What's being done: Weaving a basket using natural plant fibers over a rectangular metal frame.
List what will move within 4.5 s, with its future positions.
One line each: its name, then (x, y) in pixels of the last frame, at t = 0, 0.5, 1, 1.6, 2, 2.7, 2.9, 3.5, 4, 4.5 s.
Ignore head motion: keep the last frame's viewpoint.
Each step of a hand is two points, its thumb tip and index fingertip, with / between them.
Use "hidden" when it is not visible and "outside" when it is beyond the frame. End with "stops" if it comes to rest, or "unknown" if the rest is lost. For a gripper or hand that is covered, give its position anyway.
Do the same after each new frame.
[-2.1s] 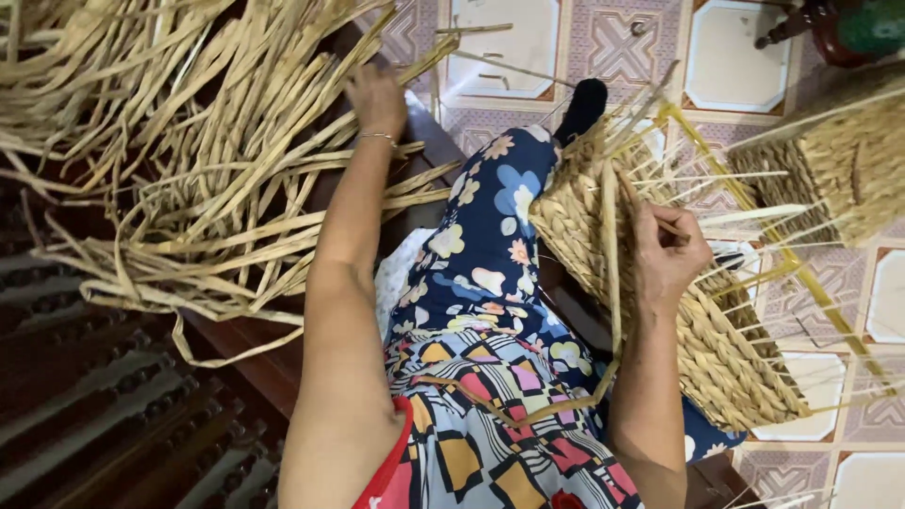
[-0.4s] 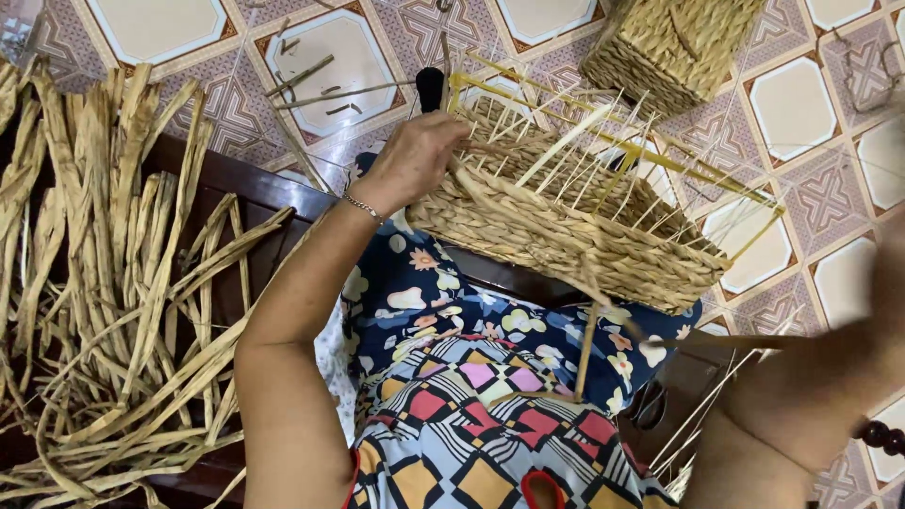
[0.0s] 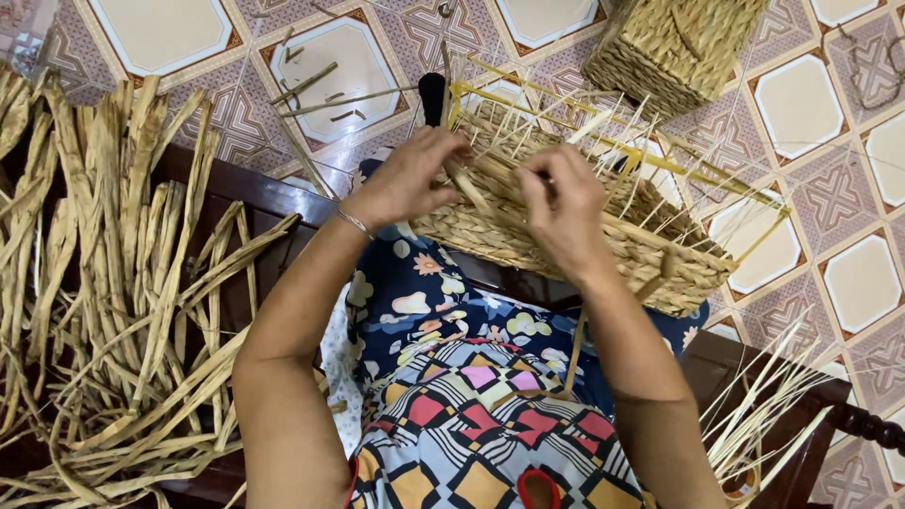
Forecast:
half-woven basket on yellow metal frame: (587, 205) (591, 209) (591, 206) (593, 200) (601, 196) stops
bent dried fiber strand: (583, 311) (564, 335) (564, 336) (565, 314) (572, 299) (578, 296) (579, 299) (598, 310) (589, 265) (613, 249)
long dried fiber strand: (658, 269) (649, 258) (642, 253) (643, 278) (640, 263) (517, 186) (517, 188) (525, 227) (551, 291) (553, 306)
left hand: (454, 193)/(469, 159) (445, 179)/(446, 175) (451, 185)/(456, 173) (464, 158)/(472, 148) (481, 164)/(484, 152) (479, 152)/(479, 149) (476, 142)/(478, 136) (484, 150)/(475, 140) (483, 187)/(472, 173) (478, 165)/(497, 137)
right hand: (524, 168)/(525, 176) (479, 159)/(496, 164) (481, 154)/(495, 165) (490, 189)/(500, 182) (527, 173)/(534, 159) (528, 192)/(529, 184) (529, 192)/(530, 183) (540, 191)/(553, 194) (529, 112)/(545, 121) (565, 161)/(577, 167)

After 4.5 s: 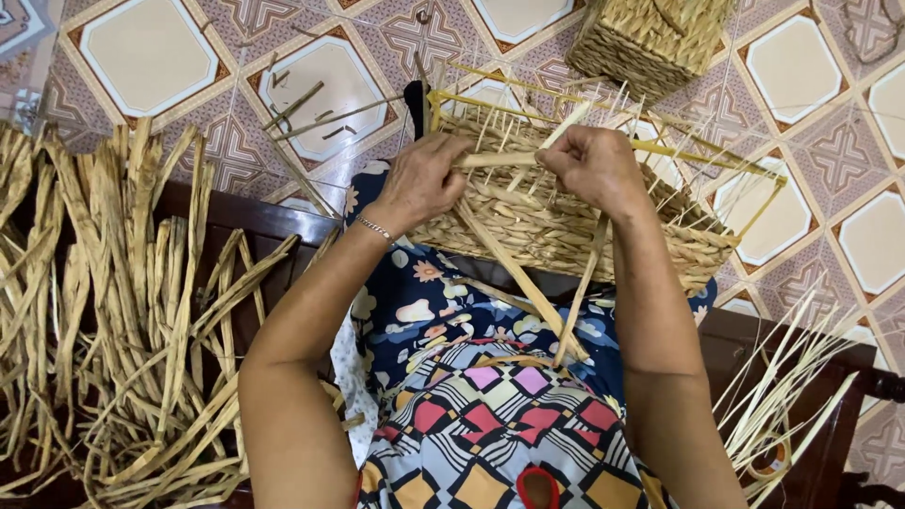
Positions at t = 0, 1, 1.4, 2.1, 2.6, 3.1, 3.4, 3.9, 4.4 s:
bent dried fiber strand: (600, 240) (593, 276) (570, 219) (519, 218) (550, 265) (550, 266) (547, 263) (541, 259) (493, 211)
long dried fiber strand: (544, 304) (551, 287) (557, 292) (568, 193) (617, 263) (610, 264) (604, 264) (593, 275) (609, 253)
left hand: (454, 171)/(469, 141) (450, 145)/(453, 101) (469, 152)/(464, 155) (469, 203)/(462, 181) (480, 179)/(487, 144) (471, 180)/(475, 166) (484, 181)/(468, 178) (473, 178)/(464, 183) (459, 186)/(453, 185)
right hand: (542, 156)/(555, 161) (545, 204)/(550, 206) (556, 227)/(576, 202) (514, 171)/(525, 165) (522, 176)/(527, 194) (521, 177)/(523, 193) (523, 175)/(524, 194) (520, 171)/(532, 176) (480, 180)/(505, 179)

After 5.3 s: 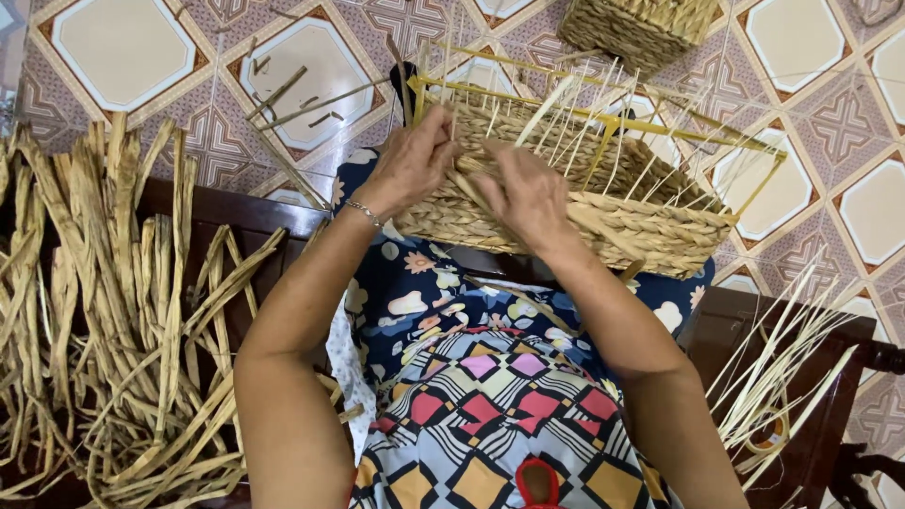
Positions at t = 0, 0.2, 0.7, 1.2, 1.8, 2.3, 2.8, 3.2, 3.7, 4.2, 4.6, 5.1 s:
long dried fiber strand: (622, 247) (618, 236) (616, 237) (657, 245) (636, 232) (607, 242) (610, 247) (630, 295) (649, 265) (655, 213) (591, 257) (540, 212)
left hand: (456, 145)/(447, 133) (457, 149)/(453, 136) (451, 122)/(457, 101) (457, 166)/(474, 162) (485, 179)/(476, 168) (480, 152)/(477, 145) (460, 144)/(483, 96) (496, 160)/(500, 147) (509, 200)/(496, 180) (494, 186)/(489, 184) (495, 161)/(497, 143) (512, 176)/(513, 166)
right hand: (473, 173)/(489, 150) (468, 167)/(484, 169) (487, 219)/(508, 200) (536, 170)/(557, 169) (511, 167)/(531, 171) (503, 186)/(526, 190) (628, 200)/(648, 193) (545, 207)/(556, 204) (565, 157)/(575, 167) (519, 169)/(548, 163) (533, 195)/(540, 195) (547, 236)/(550, 212)

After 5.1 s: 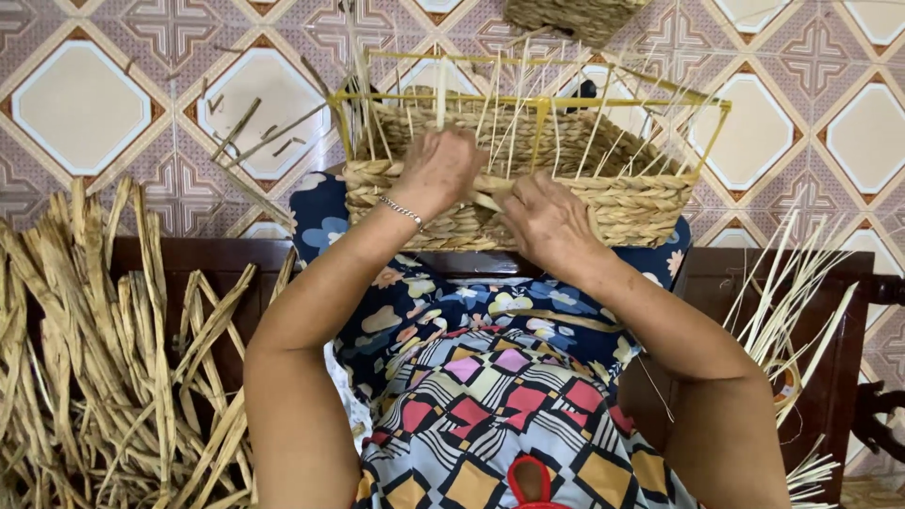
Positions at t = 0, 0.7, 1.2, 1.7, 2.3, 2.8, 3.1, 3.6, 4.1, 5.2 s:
half-woven basket on yellow metal frame: (520, 156) (522, 156) (523, 157) (506, 153) (503, 174) (495, 181) (492, 184) (497, 176) (520, 159) (530, 150)
long dried fiber strand: (495, 198) (570, 250) (531, 227) (512, 218) (533, 230) (530, 226) (526, 229) (546, 237) (569, 247) (500, 198)
long dried fiber strand: hidden hidden hidden hidden hidden hidden (220, 363) (249, 340) (669, 242) (621, 217)
left hand: (463, 167)/(463, 156) (482, 204)/(459, 186) (457, 190)/(461, 177) (452, 155)/(454, 140) (482, 146)/(490, 104) (229, 213)/(221, 192) (205, 274)/(200, 273) (377, 222)/(355, 198) (468, 174)/(466, 161) (457, 148)/(460, 143)
right hand: (503, 221)/(501, 196) (523, 131)/(526, 134) (479, 177)/(511, 171) (491, 183)/(516, 182) (518, 180)/(517, 179) (524, 184)/(526, 185) (521, 186)/(524, 188) (408, 211)/(399, 197) (767, 75)/(765, 70) (498, 172)/(503, 161)

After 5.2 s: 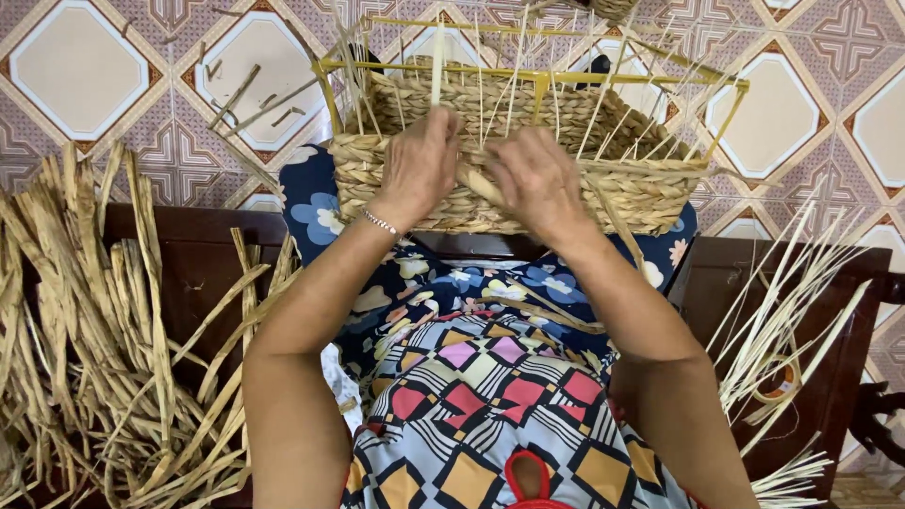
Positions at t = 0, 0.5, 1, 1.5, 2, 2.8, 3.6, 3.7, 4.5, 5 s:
long dried fiber strand: (488, 188) (571, 230) (613, 195) (654, 221) (626, 238) (623, 247) (675, 171) (672, 171) (664, 157) (689, 150)
long dried fiber strand: (611, 212) (668, 181) (671, 206) (590, 242) (572, 246) (571, 238) (601, 248) (600, 248) (599, 273) (593, 251)
left hand: (447, 134)/(449, 129) (483, 140)/(479, 139) (474, 155)/(485, 143) (505, 183)/(478, 171) (471, 168)/(485, 125) (485, 138)/(476, 132) (478, 134)/(493, 121) (483, 136)/(492, 126) (525, 193)/(499, 164) (494, 158)/(490, 162)
right hand: (486, 161)/(491, 150) (670, 171)/(692, 161) (547, 191)/(546, 186) (546, 133)/(551, 136) (552, 137)/(564, 136) (541, 169)/(551, 176) (646, 167)/(650, 168) (545, 220)/(562, 194) (550, 138)/(557, 139) (520, 147)/(540, 151)

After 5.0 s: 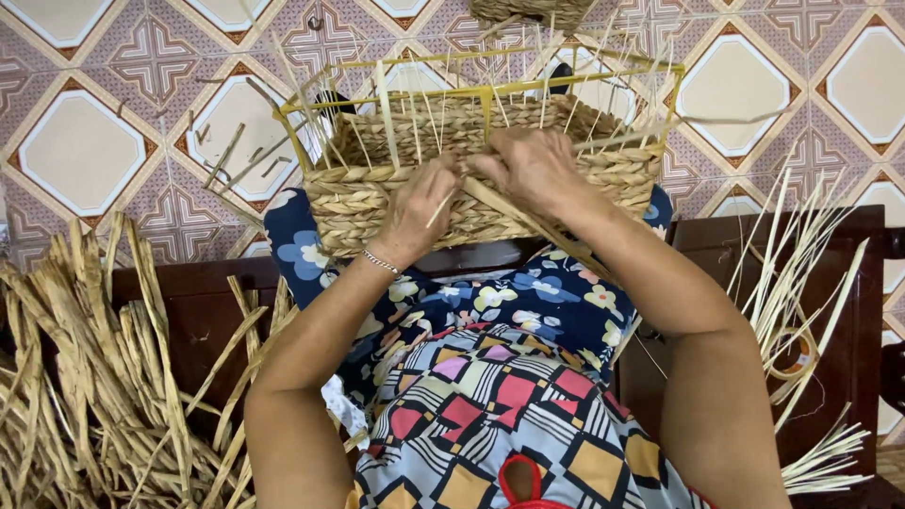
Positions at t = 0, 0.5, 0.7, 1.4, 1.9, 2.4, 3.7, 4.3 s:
half-woven basket on yellow metal frame: (481, 150) (478, 152) (478, 154) (475, 157) (477, 159) (477, 162) (470, 159) (466, 162)
long dried fiber strand: (636, 136) (625, 156) (630, 157) (669, 138) (648, 153) (645, 155) (621, 230) (624, 229)
long dried fiber strand: (566, 247) (563, 251) (567, 246) (699, 101) (594, 74) (634, 70) (433, 83) (382, 80)
left hand: (455, 175)/(451, 179) (462, 150)/(454, 133) (465, 153)/(446, 98) (478, 182)/(477, 170) (471, 172)/(475, 154) (459, 158)/(457, 154) (474, 165)/(470, 180) (427, 106)/(431, 117)
right hand: (478, 160)/(499, 161) (493, 175)/(507, 172) (501, 190)/(516, 179) (515, 152)/(532, 137) (482, 170)/(489, 164) (483, 172)/(490, 171) (487, 139)/(480, 126) (492, 132)/(489, 132)

